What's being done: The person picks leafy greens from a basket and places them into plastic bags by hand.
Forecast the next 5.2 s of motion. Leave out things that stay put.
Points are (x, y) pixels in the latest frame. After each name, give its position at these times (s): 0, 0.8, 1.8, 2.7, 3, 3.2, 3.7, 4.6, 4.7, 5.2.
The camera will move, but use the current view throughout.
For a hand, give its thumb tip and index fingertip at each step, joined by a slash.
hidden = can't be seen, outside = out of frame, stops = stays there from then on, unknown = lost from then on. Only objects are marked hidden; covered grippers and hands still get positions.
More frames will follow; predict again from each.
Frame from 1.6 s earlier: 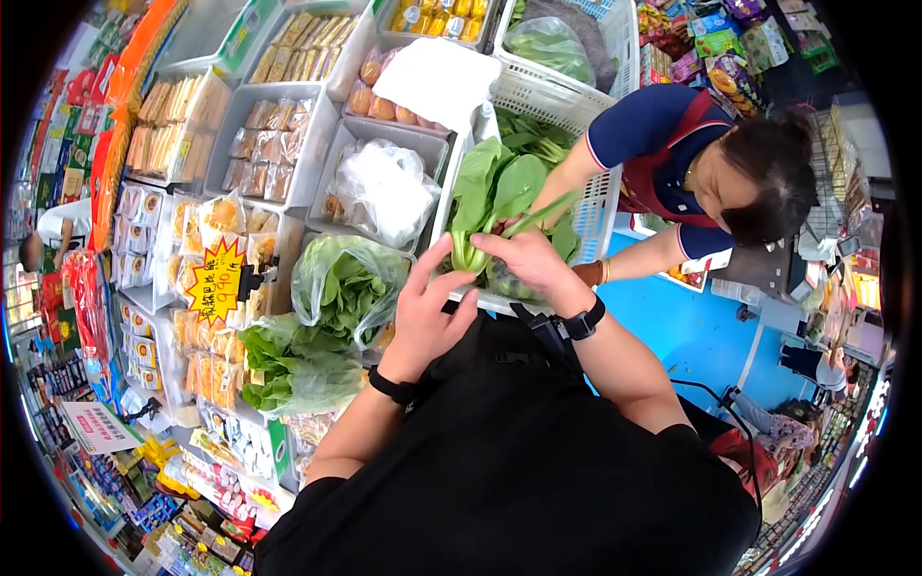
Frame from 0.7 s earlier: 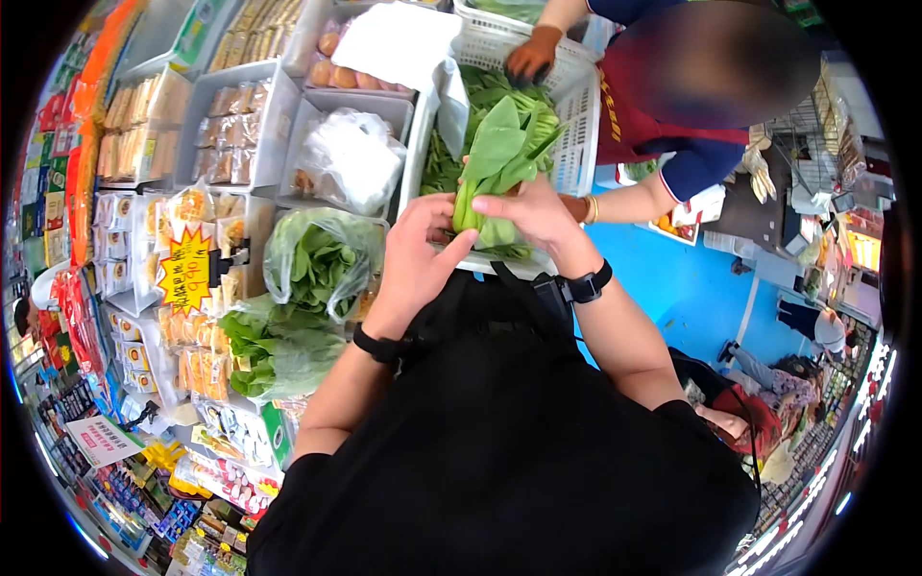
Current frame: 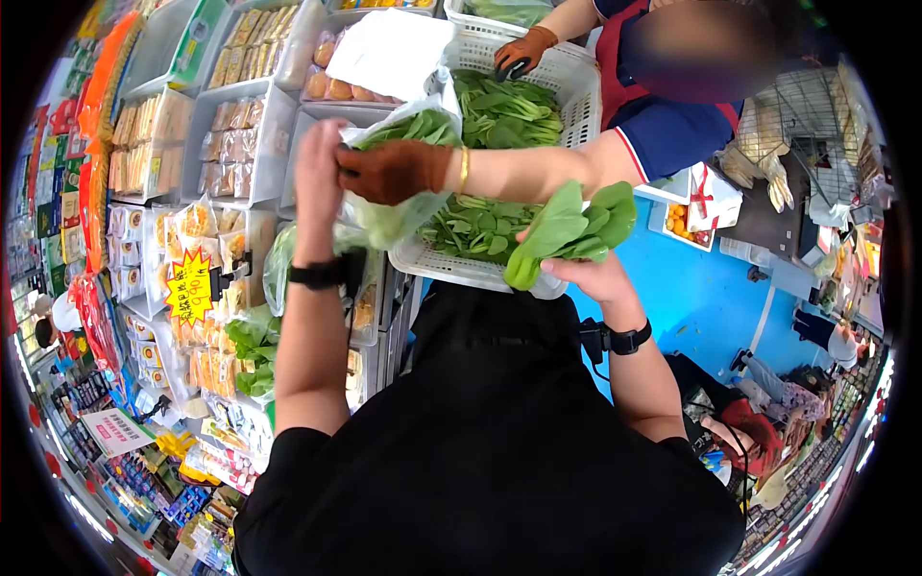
large bok choy: (568, 233) (533, 222) (344, 108) (274, 231) (327, 216) (441, 202) (543, 218) (575, 252) (564, 254) (581, 264)
filled bag of leafy greens: (399, 170) (358, 181) (335, 176) (284, 214) (298, 198) (315, 194) (308, 197) stops
left hand: (331, 128)/(343, 123) (368, 233)/(352, 241) (287, 219)/(283, 213) (222, 213)/(223, 208) (247, 203)/(241, 201) (261, 204)/(241, 198) (546, 266)/(532, 241) (576, 286)/(548, 253) (565, 290)/(548, 262) (569, 299)/(540, 273)
right hand: (545, 261)/(539, 221) (502, 263)/(496, 227) (348, 121)/(344, 116) (278, 244)/(271, 239) (332, 234)/(326, 228) (442, 221)/(432, 212) (544, 244)/(536, 228) (581, 263)/(564, 243) (577, 275)/(559, 258) (621, 284)/(563, 245)

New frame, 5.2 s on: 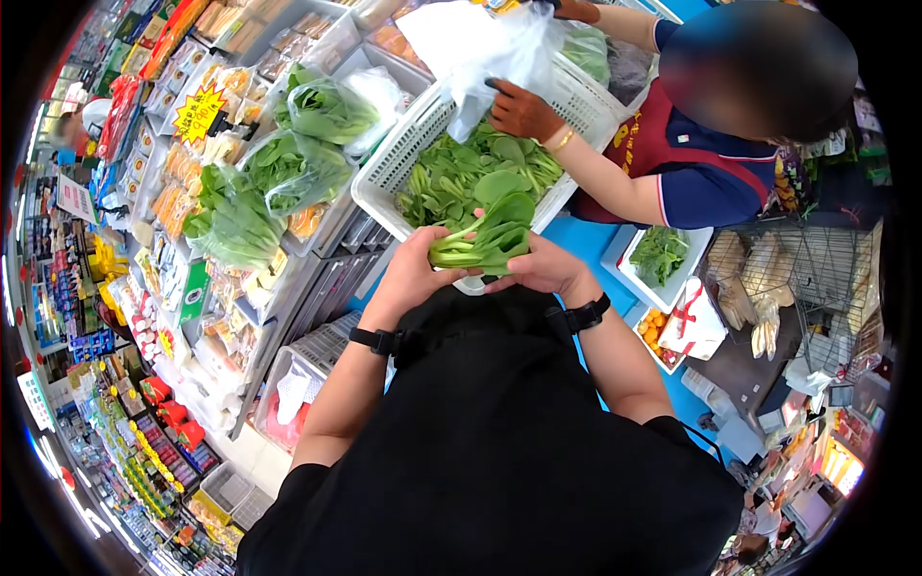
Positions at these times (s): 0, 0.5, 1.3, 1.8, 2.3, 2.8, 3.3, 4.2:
large bok choy: (487, 236) (494, 244) (505, 235) (508, 238) (462, 134) (408, 92) (400, 87) (383, 103)
clear plastic bag: (507, 58) (507, 58) (507, 58) (419, 64) (402, 62) (372, 63) (381, 64) (392, 77)
left hand: (463, 268)/(448, 229) (469, 268)/(461, 229) (448, 153)/(450, 123) (446, 127)/(433, 114) (379, 99)/(366, 90) (373, 106)/(362, 95) (369, 104)/(359, 94) (368, 119)/(356, 101)
right hand: (510, 261)/(480, 213) (505, 254)/(491, 225) (510, 245)/(502, 220) (513, 247)/(509, 223) (459, 145)/(462, 120) (396, 100)/(401, 94) (391, 92)/(395, 89) (385, 117)/(388, 98)

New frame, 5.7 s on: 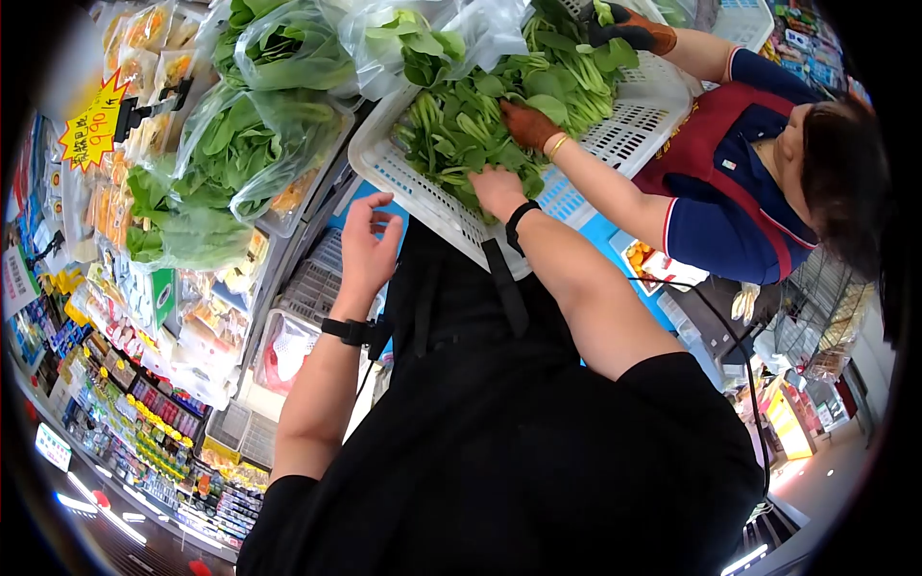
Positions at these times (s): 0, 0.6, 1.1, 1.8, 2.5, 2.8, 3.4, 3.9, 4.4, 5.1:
clear plastic bag: (425, 36) (425, 36) (425, 36) (425, 36) (425, 36) (425, 36) (426, 3) (433, 28) stops
small thin bok choy: hidden (473, 165) (476, 179) (494, 208) (473, 212) (471, 160) (423, 35) (439, 42) (439, 42) hidden
left hand: (395, 214)/(386, 194) (407, 220)/(405, 210) (446, 168)/(434, 164) (484, 178)/(506, 169) (420, 184)/(435, 148) (462, 190)/(463, 160) (384, 59)/(349, 28) (354, 119)/(341, 95) (396, 183)/(391, 176) (391, 216)/(390, 207)
right hand: (486, 189)/(476, 177) (472, 184)/(467, 177) (492, 206)/(487, 191) (505, 205)/(514, 161) (526, 156)/(512, 172) (466, 161)/(464, 136) (424, 14)/(440, 9) (451, 52)/(459, 45) (443, 198)/(437, 193) (414, 141)/(416, 130)

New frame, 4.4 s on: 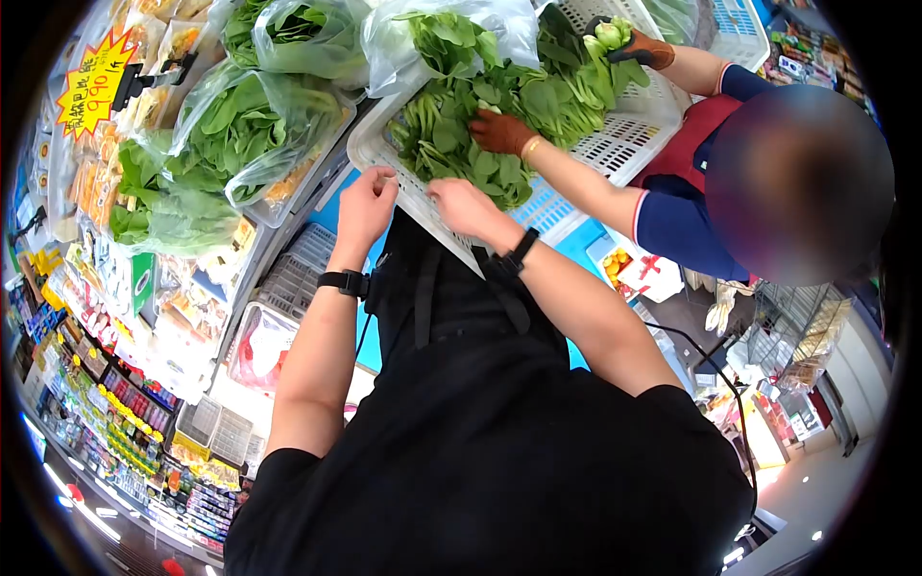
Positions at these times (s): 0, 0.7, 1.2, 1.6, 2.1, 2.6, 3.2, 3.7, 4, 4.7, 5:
clear plastic bag: (447, 36) (447, 36) (447, 36) (447, 36) (447, 36) (447, 36) (447, 36) (444, 19) (448, 15) (444, 16) outside
medium bok choy: hidden (422, 126) (439, 170) (504, 169) (503, 178) (486, 152) (467, 123) (494, 72) (453, 45) (429, 48) (450, 19)
left hand: (394, 179)/(389, 171) (387, 211)/(385, 202) (425, 162)/(416, 157) (460, 223)/(461, 214) (471, 207)/(457, 173) (462, 184)/(460, 151) (432, 139)/(426, 95) (382, 63)/(367, 62) (368, 62)/(365, 61) (356, 63)/(364, 62) (394, 53)/(396, 54)
right hand: (438, 197)/(432, 192) (410, 139)/(413, 128) (445, 200)/(438, 195) (488, 177)/(464, 173) (483, 191)/(481, 160) (503, 146)/(481, 134) (474, 133)/(450, 116) (497, 86)/(496, 59) (418, 61)/(424, 43) (414, 73)/(443, 26) (421, 39)/(430, 9)

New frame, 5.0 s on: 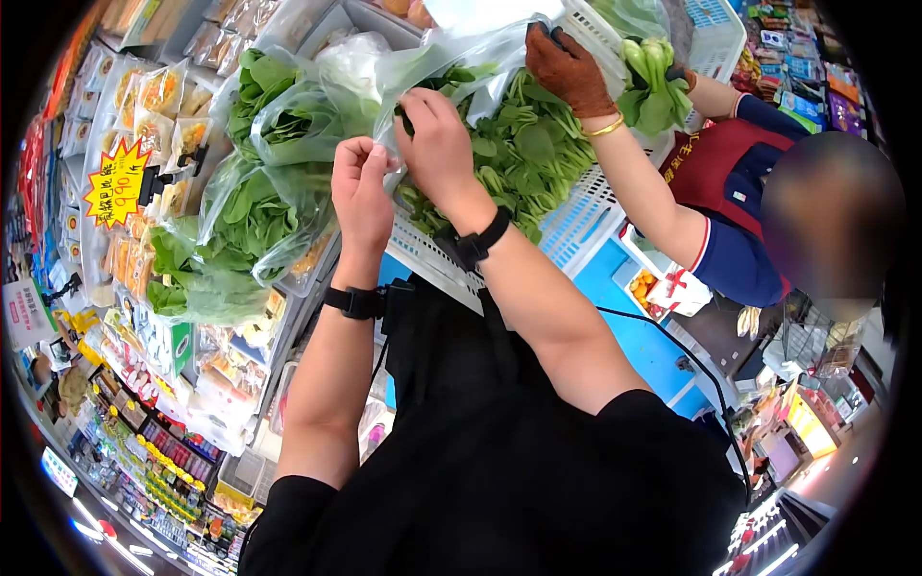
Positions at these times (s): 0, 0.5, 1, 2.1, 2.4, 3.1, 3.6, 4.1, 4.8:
clear plastic bag: (439, 69) (440, 79) (459, 80) (455, 87) (447, 82) (411, 87) (431, 86) (440, 77) (425, 79)
small bok choy: hidden hidden hidden (482, 218) (472, 224) (483, 263) (501, 275) (485, 268) (477, 274)
left hand: (376, 142)/(378, 142) (365, 143)/(354, 127) (396, 166)/(385, 152) (449, 176)/(444, 162) (439, 172)/(435, 163) (420, 177)/(417, 169) (429, 176)/(427, 171) (439, 179)/(418, 160) (466, 176)/(454, 168)
right hand: (400, 122)/(400, 92) (467, 216)/(477, 175) (504, 288)/(503, 260) (479, 215)/(477, 195) (477, 207)/(483, 195) (488, 236)/(494, 209) (495, 235)/(460, 234) (482, 250)/(469, 234) (475, 256)/(457, 241)

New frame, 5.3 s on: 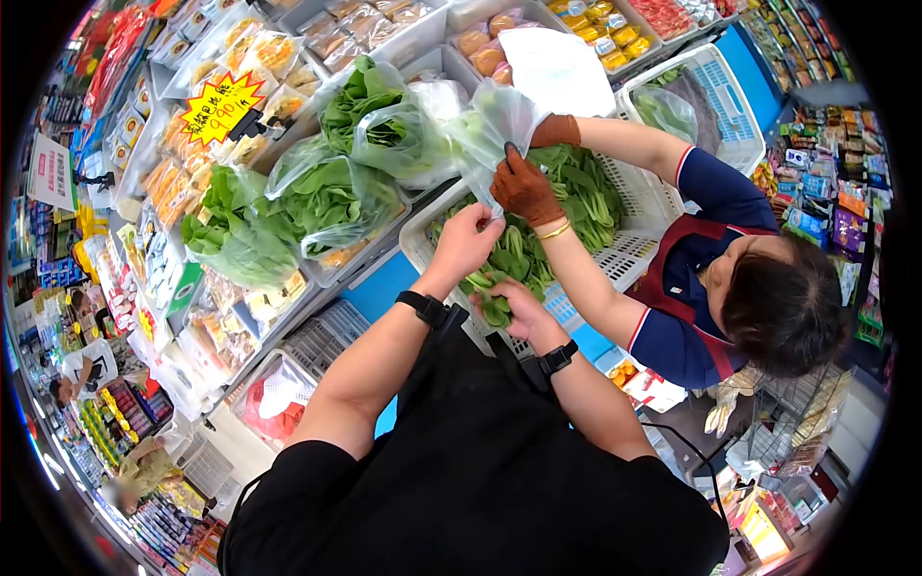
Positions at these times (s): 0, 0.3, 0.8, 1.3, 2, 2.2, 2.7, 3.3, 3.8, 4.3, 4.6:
clear plastic bag: (493, 135) (497, 133) (498, 134) (500, 138) (495, 138) (492, 140) (481, 162) (497, 157) stops
small bok choy: (488, 298) (488, 298) (507, 251) (507, 165) (503, 155) hidden hidden hidden hidden hidden hidden
broad-leaved bok choy: hidden hidden hidden hidden hidden hidden (506, 278) (505, 289) (537, 326) (546, 309) (548, 320)
left hand: (500, 218)/(491, 217) (502, 212)/(495, 213) (481, 203)/(468, 217) (473, 205)/(468, 222) (472, 211)/(467, 221) (463, 209)/(459, 216) (463, 219)/(458, 219) (456, 278)/(452, 275) (508, 268)/(520, 281) (484, 293)/(491, 296) (488, 316)/(493, 317)
right hand: (489, 286)/(483, 273) (490, 282)/(480, 273) (503, 260)/(504, 245) (475, 175)/(476, 171) (460, 164)/(459, 160) (460, 174)/(462, 160) (514, 264)/(511, 260) (516, 288)/(517, 280) (563, 328)/(557, 302) (615, 316)/(589, 302) (589, 322)/(593, 317)

